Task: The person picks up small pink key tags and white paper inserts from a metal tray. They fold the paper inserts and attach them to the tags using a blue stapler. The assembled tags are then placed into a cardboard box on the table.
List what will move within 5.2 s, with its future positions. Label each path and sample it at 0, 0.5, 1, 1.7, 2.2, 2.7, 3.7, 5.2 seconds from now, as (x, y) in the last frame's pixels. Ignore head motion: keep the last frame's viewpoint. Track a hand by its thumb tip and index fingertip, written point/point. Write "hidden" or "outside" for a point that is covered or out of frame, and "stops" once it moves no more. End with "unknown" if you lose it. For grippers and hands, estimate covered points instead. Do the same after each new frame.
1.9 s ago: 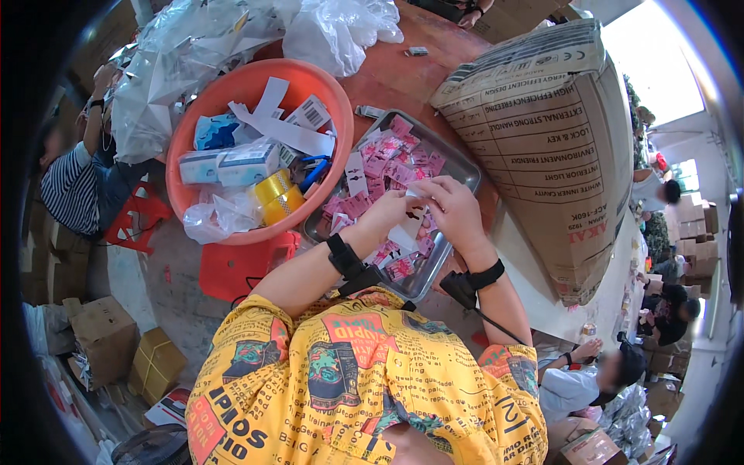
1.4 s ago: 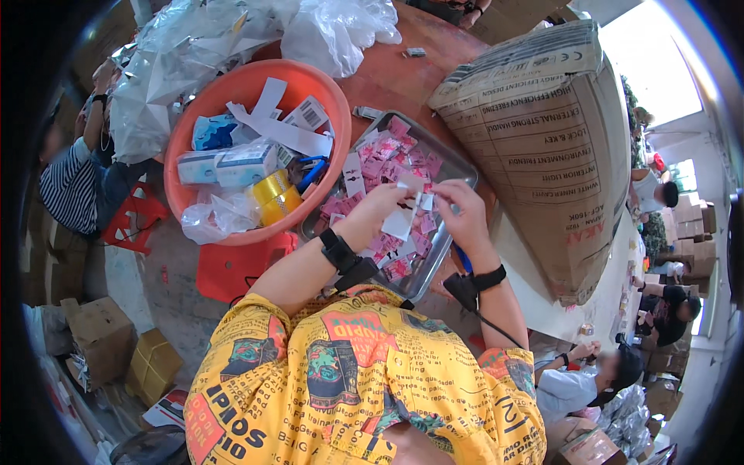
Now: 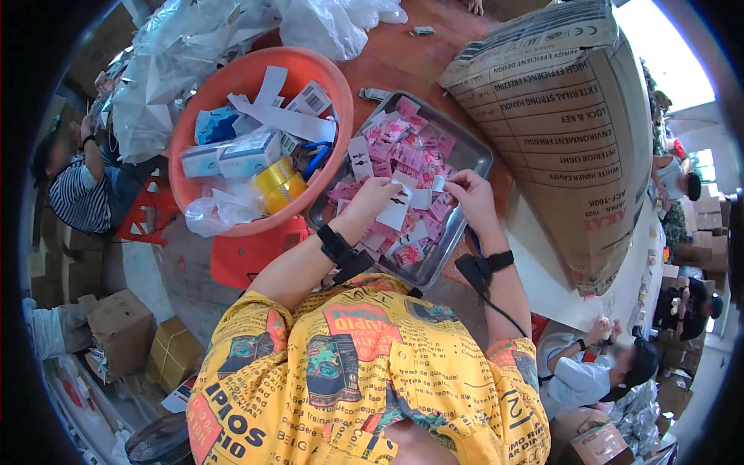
pink and white paper header card: (396, 201) (401, 214) (408, 210) (418, 214) (416, 233) (420, 212) (444, 209) (459, 190)
small clear packet with white label: (438, 184) (438, 184) (438, 183) (440, 182) (439, 186) (440, 184) (457, 183) hidden
left hand: (402, 187)/(407, 191) (412, 190)/(415, 195) (421, 200)/(425, 208) (435, 201)/(438, 209) (436, 231)/(434, 236) (433, 195)/(436, 200) (435, 213)/(451, 174) (445, 189)/(447, 187)
right hand: (447, 185)/(448, 183) (442, 197)/(444, 192) (444, 213)/(433, 195) (451, 210)/(444, 205) (451, 219)/(442, 215) (463, 215)/(454, 200) (471, 191)/(471, 184) (460, 208)/(457, 197)

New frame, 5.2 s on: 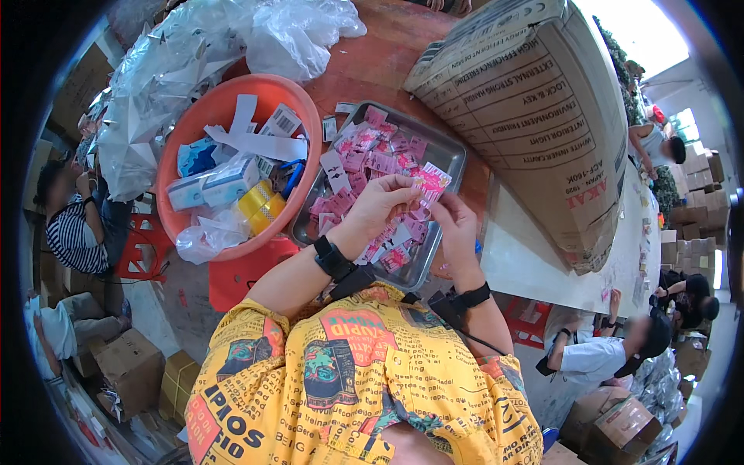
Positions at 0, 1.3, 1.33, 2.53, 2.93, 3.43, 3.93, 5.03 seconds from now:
pink and white paper header card: (430, 186) (431, 206) (431, 207) (442, 209) (436, 208) (432, 219) (429, 223) (426, 227)
left hand: (415, 187)/(418, 185) (428, 196)/(430, 202) (428, 196)/(430, 203) (445, 227)/(442, 197) (436, 221)/(436, 195) (433, 212)/(432, 209) (436, 212)/(434, 213) (438, 218)/(435, 215)
right hand: (434, 204)/(430, 194) (444, 203)/(443, 190) (444, 205)/(442, 193) (461, 211)/(458, 213) (452, 214)/(447, 214) (447, 219)/(444, 217) (441, 224)/(438, 221) (462, 226)/(452, 236)

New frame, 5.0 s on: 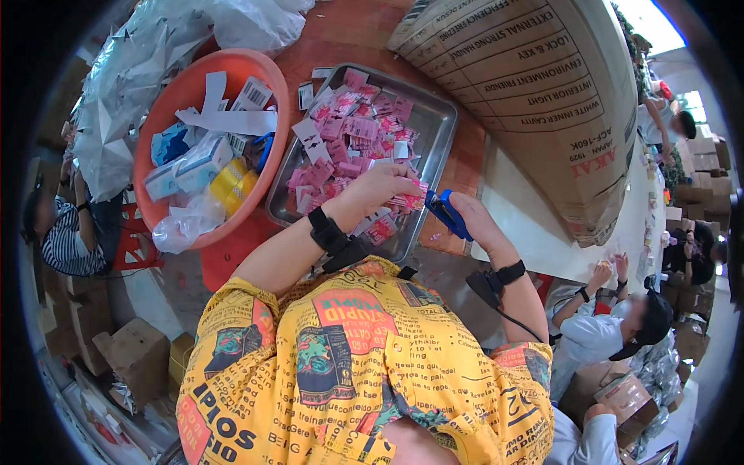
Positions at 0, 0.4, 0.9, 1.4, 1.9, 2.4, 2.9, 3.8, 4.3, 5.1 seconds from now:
pink and white paper header card: (409, 198) (415, 204) (423, 205) (424, 206) (423, 207) (424, 196) (412, 201) (502, 211) (556, 221) (556, 221)
left hand: (422, 188)/(419, 185) (429, 196)/(423, 190) (430, 196)/(424, 188) (432, 196)/(427, 190) (429, 198)/(426, 192) (436, 214)/(430, 188) (417, 196)/(416, 189) (393, 186)/(390, 172) (356, 167)/(354, 161) (319, 119)/(312, 105)
right hand: (450, 197)/(440, 206) (445, 206)/(439, 204) (439, 197)/(440, 204) (439, 195)/(442, 206) (436, 195)/(438, 206) (436, 193)/(435, 203) (459, 178)/(450, 194) (504, 213)/(501, 218) (401, 195)/(401, 187) (419, 221)/(421, 217)

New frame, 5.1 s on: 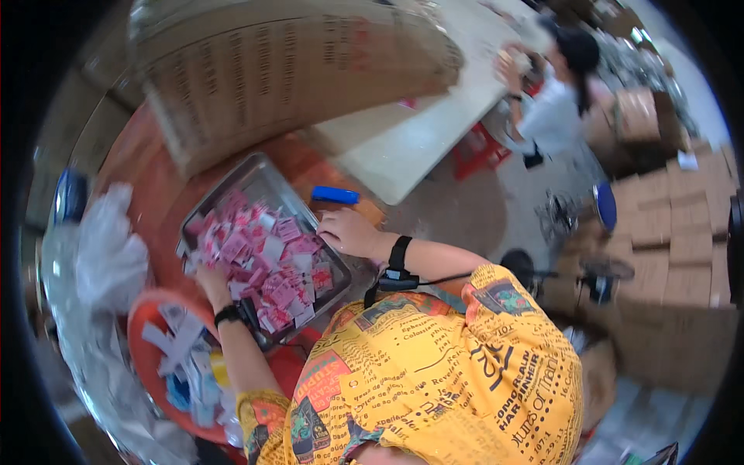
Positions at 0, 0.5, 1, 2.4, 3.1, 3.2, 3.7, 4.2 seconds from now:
left hand: (216, 262)/(203, 260) (214, 231)/(202, 227) (225, 226)/(215, 220) (457, 196)/(448, 190) (464, 221)/(456, 217) (440, 233)/(432, 229) (302, 321)/(294, 317) (298, 320)/(290, 316)
right hand: (324, 238)/(322, 233) (444, 275)/(444, 271) (514, 293)/(515, 295) (521, 352)/(520, 353) (517, 347)/(516, 346) (501, 357)/(500, 356) (461, 227)/(460, 223) (366, 214)/(367, 210)

